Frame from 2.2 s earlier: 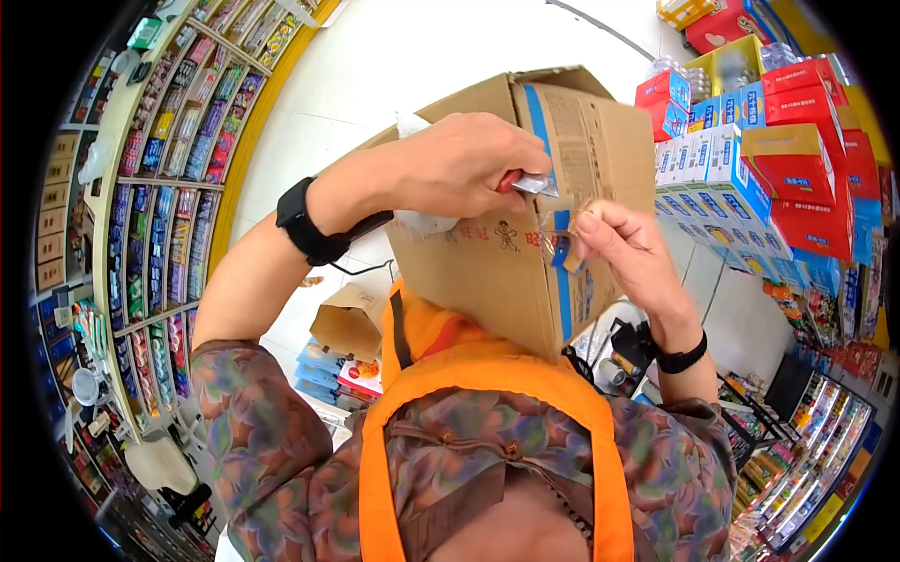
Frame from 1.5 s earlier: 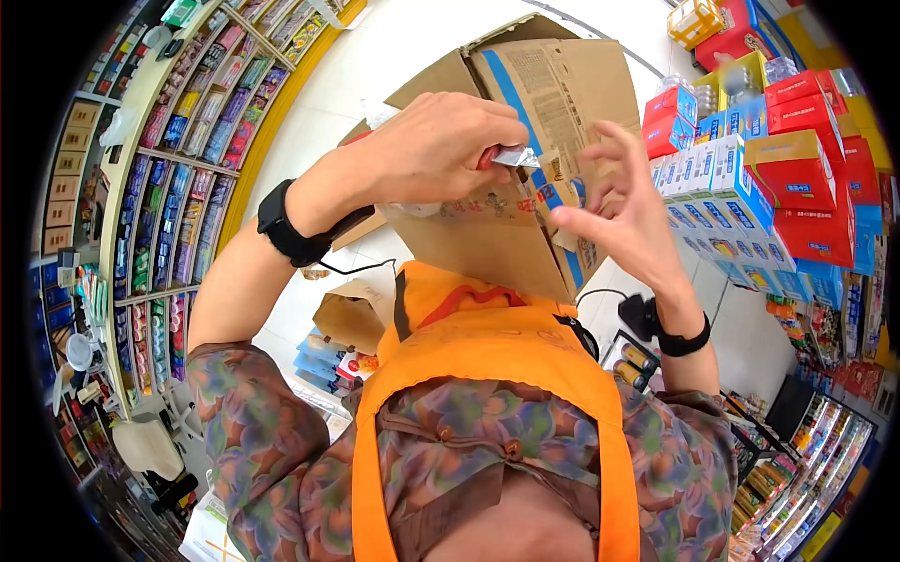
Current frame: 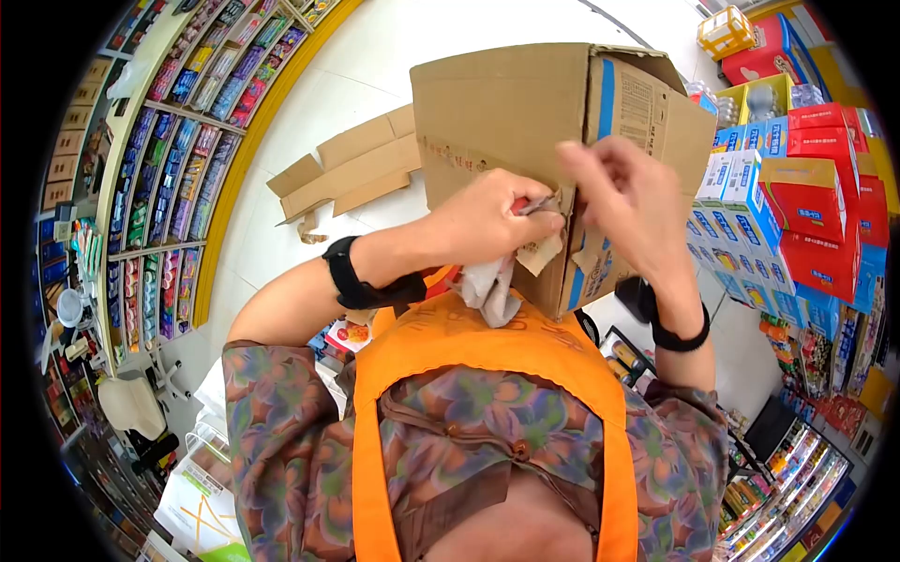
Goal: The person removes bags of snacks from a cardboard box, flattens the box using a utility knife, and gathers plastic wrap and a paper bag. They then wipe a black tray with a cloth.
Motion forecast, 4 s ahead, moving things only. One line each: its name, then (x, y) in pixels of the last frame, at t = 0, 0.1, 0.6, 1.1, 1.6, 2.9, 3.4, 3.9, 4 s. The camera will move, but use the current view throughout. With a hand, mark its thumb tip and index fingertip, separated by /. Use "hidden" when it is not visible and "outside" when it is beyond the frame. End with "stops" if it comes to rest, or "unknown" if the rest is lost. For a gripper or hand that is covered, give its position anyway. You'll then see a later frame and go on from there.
cardboard box with blue stripe: (562, 169) (564, 171) (517, 164) (485, 152) (486, 161) (531, 194) (521, 199) (535, 198) (537, 196)
red utility knife: (527, 207) (533, 208) (453, 228) (487, 203) (500, 237) hidden (153, 198) (392, 201) (406, 201)
light grey cloth: (489, 288) (494, 289) (447, 297) (462, 297) (475, 312) (307, 346) (191, 126) (354, 167) (395, 182)
left hand: (556, 222)/(534, 234) (560, 228)/(538, 240) (496, 248)/(472, 264) (533, 228)/(513, 249) (545, 253)/(524, 271) (107, 299)/(119, 304) (100, 116)/(130, 74) (491, 214)/(494, 172) (508, 217)/(513, 180)
right hand: (574, 155)/(591, 177) (556, 156)/(592, 184) (631, 160)/(623, 182) (613, 158)/(606, 148) (594, 253)/(613, 184) (521, 80)/(557, 92) (533, 88)/(561, 99) (523, 83)/(552, 90) (527, 88)/(559, 94)

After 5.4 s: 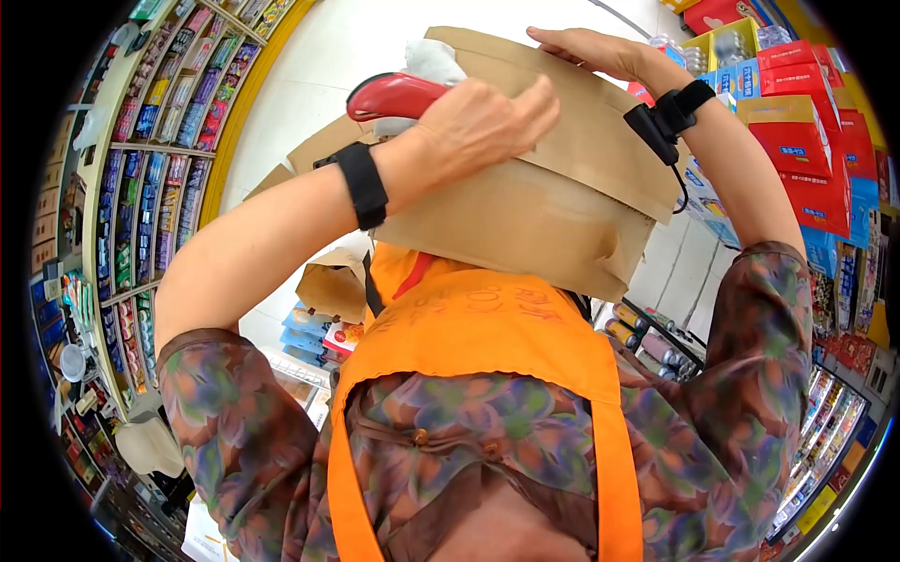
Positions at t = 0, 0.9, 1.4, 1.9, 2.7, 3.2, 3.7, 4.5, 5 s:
cardboard box with blue stripe: (527, 169) (431, 130) (410, 137) (386, 147) (461, 153) (497, 219) (522, 224) (502, 210) (500, 226)
red utility knife: (408, 98) outside (263, 7) (149, 68) outside hidden hidden (476, 200) (464, 208)
light grey cloth: (426, 67) hidden hidden (198, 67) hidden hidden (476, 176) (496, 208) (482, 214)
left hand: (507, 124)/(539, 102) outside unknown
right hand: (527, 33)/(537, 68) (575, 42)/outside unknown

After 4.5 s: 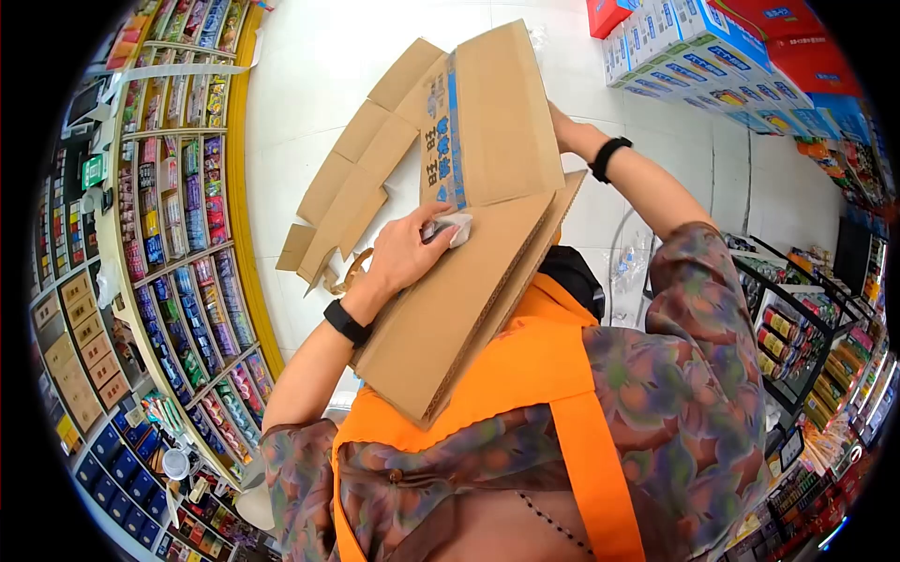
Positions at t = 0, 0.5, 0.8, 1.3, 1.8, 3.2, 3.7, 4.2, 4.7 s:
cardboard box with blue stripe: (471, 218) (471, 238) (476, 267) (436, 232) (297, 170) (393, 133) (488, 162) (470, 190) (426, 141)
red utility knife: (429, 230) (425, 239) (450, 242) (346, 306) (288, 345) (327, 222) (381, 207) (384, 253) (365, 240)
light grey cloth: (453, 228) (445, 237) (462, 249) (286, 214) (288, 310) (332, 198) (377, 195) (406, 215) (378, 239)
flattened cardboard box with orange print: (363, 162) (363, 162) (363, 162) (363, 162) (363, 162) (320, 172) (394, 141) (417, 141) hidden
left hand: (453, 231)/(445, 212) (436, 241)/(438, 220) (457, 254)/(461, 244) (271, 208)/(273, 207) (268, 308)/(275, 308) (324, 206)/(325, 210) (400, 188)/(395, 180) (402, 228)/(401, 226) (367, 237)/(362, 231)
right hand: (517, 137)/(505, 110) (572, 164)/(579, 153) (585, 175)/(577, 134) (551, 159)/(537, 151) (343, 132)/(326, 129) (450, 128)/(437, 123) (554, 146)/(534, 138) (537, 137)/(533, 130) (478, 171)/(463, 163)

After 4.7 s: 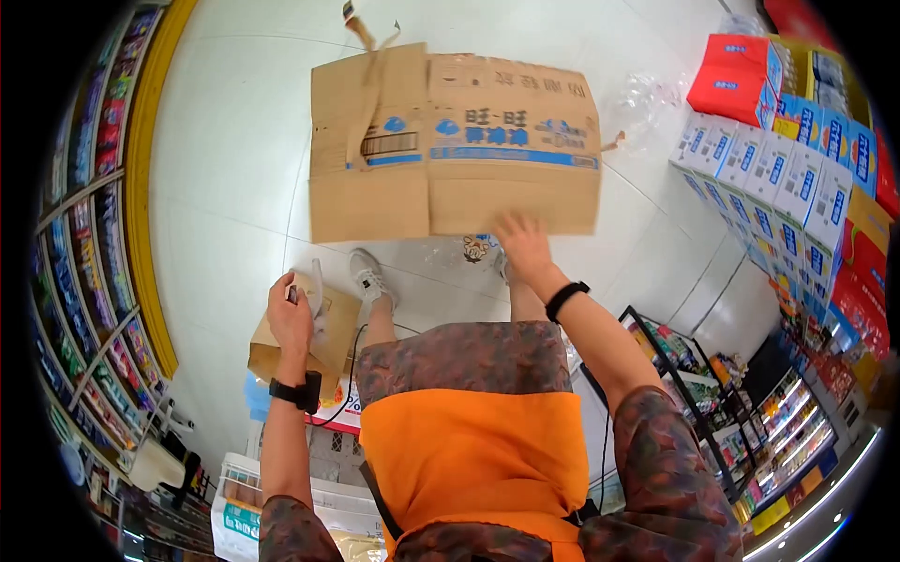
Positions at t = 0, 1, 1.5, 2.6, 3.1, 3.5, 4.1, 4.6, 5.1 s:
cardboard box with blue stripe: (453, 148) (479, 139) (463, 140) (423, 138) (443, 139) (454, 118) stops
red utility knife: (292, 295) hidden hidden hidden (413, 164) (451, 182) (536, 228) (635, 291) (746, 238)
light grey cloth: (315, 298) (415, 198) (410, 183) (390, 183) (455, 175) (472, 201) (505, 364) (608, 322) (750, 239)
flattened cardboard box with orange print: hidden hidden hidden (494, 144) (539, 138) (573, 136) hidden hidden hidden
clear plastic wrap with cartoon and blue lettering: (472, 251) (472, 251) (472, 251) (472, 251) (472, 243) (451, 256) (527, 382) (545, 369) (616, 372)
left hand: (298, 291)/(290, 274) (410, 179)/(398, 138) (399, 164)/(391, 127) (382, 160)/(377, 130) (446, 154)/(468, 128) (475, 199)/(501, 167) (529, 360)/(527, 349) (635, 305)/(625, 292) (768, 219)/(763, 219)
right hand: (510, 240)/(494, 215) (549, 162)/(551, 142) (536, 131)/(537, 108) (531, 162)/(529, 158) (532, 188)/(546, 189) (523, 248)/(516, 239) (592, 416)/(594, 410) (587, 461)/(592, 458) (671, 412)/(672, 411)

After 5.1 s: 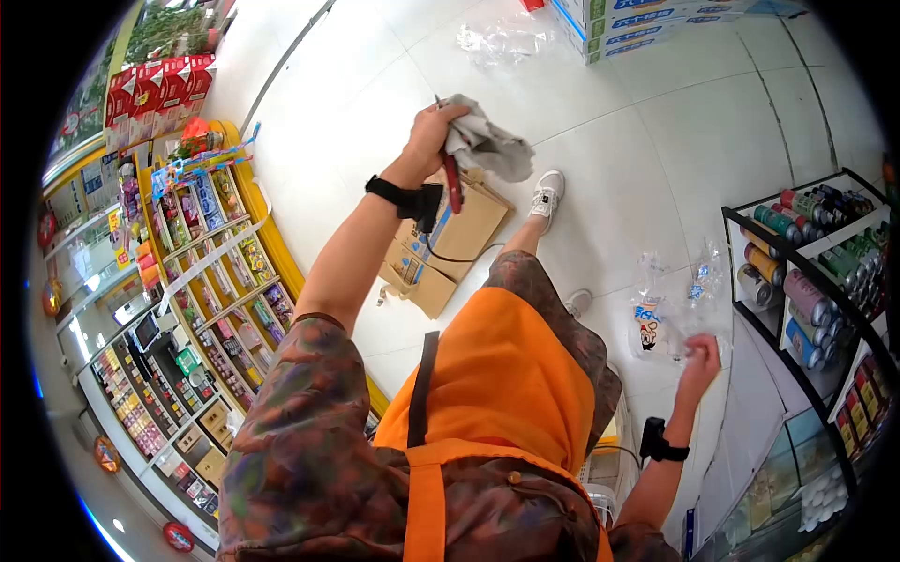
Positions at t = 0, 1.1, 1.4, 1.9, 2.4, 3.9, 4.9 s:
red utility knife: (451, 176) (553, 98) (587, 103) (662, 120) (755, 159) (741, 308) (716, 295)
light grey cloth: (489, 140) (571, 73) (505, 98) (530, 75) (781, 143) (725, 310) hidden
clear plastic wrap with cartoon and blue lettering: (651, 320) (639, 230) (627, 234) (633, 258) (658, 254) (677, 404) (655, 357)
clear crumpled plastic wrap: (503, 39) (503, 39) (503, 39) (541, 45) (806, 184) (704, 302) (681, 305)
left hand: (465, 110)/(470, 113) (555, 40)/(552, 49) (520, 71)/(517, 63) (534, 67)/(521, 70) (789, 112)/(781, 114) (739, 315)/(742, 301) (698, 311)/(696, 313)
right hand: (696, 349)/(691, 348) (663, 184)/(653, 156) (652, 188)/(645, 164) (661, 208)/(654, 190) (717, 223)/(713, 182) (707, 416)/(702, 410) (684, 367)/(687, 371)

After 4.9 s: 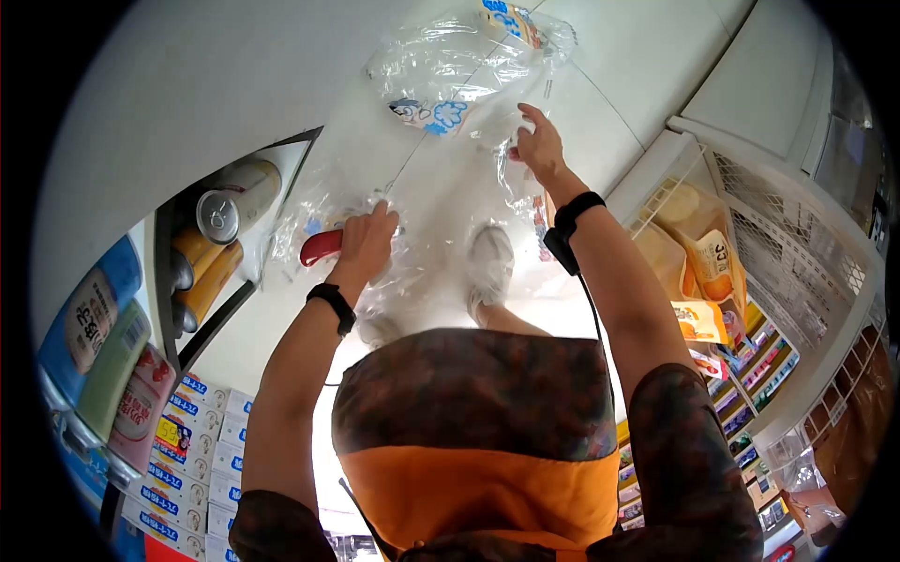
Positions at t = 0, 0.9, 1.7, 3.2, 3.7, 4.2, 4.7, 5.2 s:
red utility knife: (326, 244) hidden hidden outside (694, 415) (674, 426) (702, 511) hidden
clear plastic wrap with cartoon and blue lettering: (532, 204) hidden hidden outside outside outside outside (676, 542)
clear crumpled plastic wrap: (401, 267) hidden hidden outside outside outside outside (677, 544)
clear plastic wrap with blue print: (321, 225) hidden hidden outside outside (559, 560) outside (668, 536)
clear plastic wrap with blue print: (471, 67) hidden hidden outside outside outside outside (681, 546)
brown paper bag: hidden (668, 382) (668, 382) (668, 382) (673, 379) (679, 378) (677, 479) (731, 481)

